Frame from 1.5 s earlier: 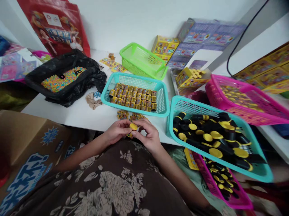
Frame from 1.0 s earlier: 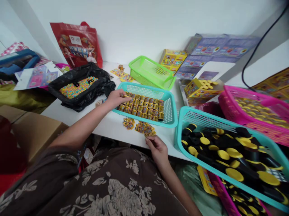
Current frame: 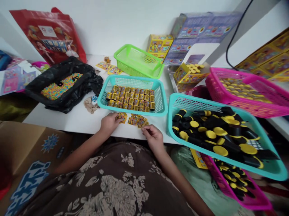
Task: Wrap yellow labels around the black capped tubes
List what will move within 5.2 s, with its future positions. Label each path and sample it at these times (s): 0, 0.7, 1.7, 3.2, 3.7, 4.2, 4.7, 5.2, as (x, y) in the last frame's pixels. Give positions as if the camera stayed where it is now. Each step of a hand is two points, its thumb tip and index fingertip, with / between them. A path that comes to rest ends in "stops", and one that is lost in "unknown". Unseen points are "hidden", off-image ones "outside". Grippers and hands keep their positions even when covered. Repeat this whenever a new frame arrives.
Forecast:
black tube with yellow cap: hidden hidden hidden (138, 132) (137, 129) (136, 128) (134, 127) (133, 126)
yellow printed label sleeve: (121, 117) (127, 119) (133, 127) (131, 128) (129, 132) (128, 130) (128, 130) (129, 133)
left hand: (122, 120)/(119, 119) (128, 120)/(125, 120) (137, 129)/(134, 121) (131, 129)/(131, 131) (132, 134)/(129, 134) (131, 134)/(129, 133) (130, 131)/(130, 133) (132, 132)/(133, 132)
right hand: (142, 128)/(142, 130) (129, 120)/(129, 120) unknown

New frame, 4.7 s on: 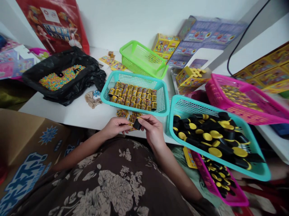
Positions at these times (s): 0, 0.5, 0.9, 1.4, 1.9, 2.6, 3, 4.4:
black tube with yellow cap: (137, 124) (136, 123) (137, 124) (139, 130) (145, 129) (137, 124) (136, 123) (132, 125)
left hand: (134, 128)/(132, 129) (135, 129)/(135, 129) (134, 128)/(135, 126) (131, 121)/(133, 123) (133, 128)/(129, 128) (134, 132)/(130, 130) (135, 131)/(131, 129) (134, 128)/(133, 125)
right hand: (139, 119)/(140, 119) (138, 120)/(140, 119) (137, 120)/(140, 119) (133, 125)/(135, 126) (140, 122)/(138, 123) (137, 121)/(138, 118) (137, 119)/(139, 117) (135, 124)/(134, 126)

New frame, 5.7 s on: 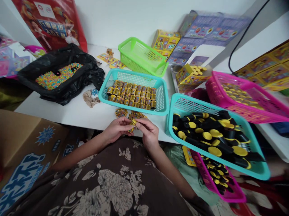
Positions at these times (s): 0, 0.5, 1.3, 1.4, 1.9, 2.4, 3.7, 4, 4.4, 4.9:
yellow printed label sleeve: (131, 127) (131, 122) (128, 124) (127, 124) (130, 127) (129, 128) (133, 120) stops
left hand: (134, 127)/(132, 124) (133, 127)/(129, 122) (132, 125)/(131, 124) (132, 124)/(130, 123) (133, 121)/(131, 123) (133, 122)/(129, 123) (133, 118)/(134, 121) (132, 118)/(132, 120) (132, 119)/(132, 121) (134, 121)/(132, 123)
right hand: (137, 123)/(137, 120) (135, 124)/(136, 120) (134, 126)/(133, 122) (134, 127)/(133, 120) (131, 128)/(130, 118) (135, 125)/(134, 126) (135, 127)/(134, 121) (134, 126)/(133, 120) (133, 127)/(132, 121) (134, 126)/(130, 123)

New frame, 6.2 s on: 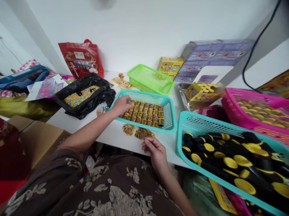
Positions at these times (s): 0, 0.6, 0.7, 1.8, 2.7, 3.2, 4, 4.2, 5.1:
black tube with yellow cap: (130, 103) hidden hidden (118, 110) stops
yellow printed label sleeve: (130, 103) hidden hidden (118, 109) stops
yellow printed label sleeve: hidden hidden hidden hidden hidden (123, 128) (133, 137) (137, 138) (139, 138)
left hand: (133, 107)/(132, 103) (131, 120)/(131, 115) (134, 118)/(130, 113) (113, 122)/(111, 121) (125, 129)/(124, 126) (122, 129)/(123, 126) (132, 137)/(132, 136) (138, 141)/(136, 143) (141, 141)/(138, 143)
right hand: (146, 140)/(145, 140) (147, 139)/(146, 141) (148, 139)/(147, 141) (145, 140)/(145, 141) (134, 136)/(133, 137) (126, 136)/(125, 131) (133, 137)/(135, 134) (139, 142)/(138, 139) (224, 149)/(226, 144)

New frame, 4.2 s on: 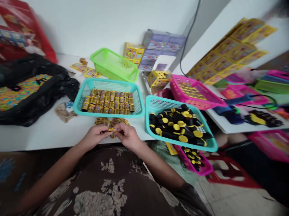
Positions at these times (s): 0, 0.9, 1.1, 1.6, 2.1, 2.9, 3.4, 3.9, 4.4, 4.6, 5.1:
black tube with yellow cap: hidden hidden hidden hidden (133, 132) (115, 134) (113, 132) (113, 131) (113, 128) stops
yellow printed label sleeve: (112, 130) (113, 130) (115, 132) (116, 133) (118, 137) (108, 137) (106, 139) (107, 137) (107, 136) (108, 135) (107, 133)
left hand: (113, 133)/(112, 136) (116, 132)/(114, 135) (115, 132)/(113, 137) (116, 134)/(112, 139) (117, 138)/(114, 140) (113, 142)/(113, 136) (112, 137)/(112, 133) (111, 134)/(110, 134) (108, 132)/(111, 130) (108, 131)/(110, 128) (110, 136)/(110, 127)
right hand: (114, 133)/(113, 131) (172, 120)/(173, 116) (173, 120)/(171, 114) (173, 120)/(171, 116) (134, 136)/(134, 130) (114, 137)/(114, 134) (112, 133)/(113, 132) (110, 131)/(112, 131) (112, 127)/(114, 126) (113, 127)/(115, 125) (112, 128)/(116, 128)

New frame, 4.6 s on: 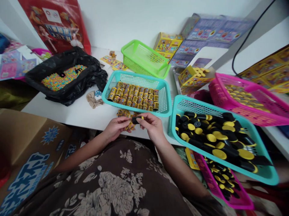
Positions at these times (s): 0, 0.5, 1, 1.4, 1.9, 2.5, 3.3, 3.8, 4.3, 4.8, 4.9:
black tube with yellow cap: (137, 120) (137, 121) (137, 121) (136, 121) (137, 120) (136, 122) (132, 125) (133, 126) (133, 123) (136, 121) (133, 124)
yellow printed label sleeve: (130, 126) (129, 124) (128, 123) (127, 122) (127, 122) (129, 123) (130, 128) (131, 130) (130, 127) (134, 118) hidden
left hand: (131, 123)/(132, 120) (133, 128)/(132, 119) (132, 128)/(132, 119) (132, 127)/(132, 119) (132, 126)/(132, 118) (134, 128)/(133, 122) (131, 123)/(133, 121) (134, 126)/(132, 125) (131, 120)/(132, 117) (130, 114)/(130, 121) (131, 115)/(132, 123)
right hand: (137, 119)/(138, 118) (136, 120)/(139, 121) (135, 120)/(139, 121) (135, 120)/(138, 120) (135, 119)/(138, 119) (134, 120)/(136, 121) (131, 122)/(127, 120) (136, 124)/(131, 121) (132, 126)/(131, 119) (136, 127)/(135, 122) (135, 129)/(132, 124)

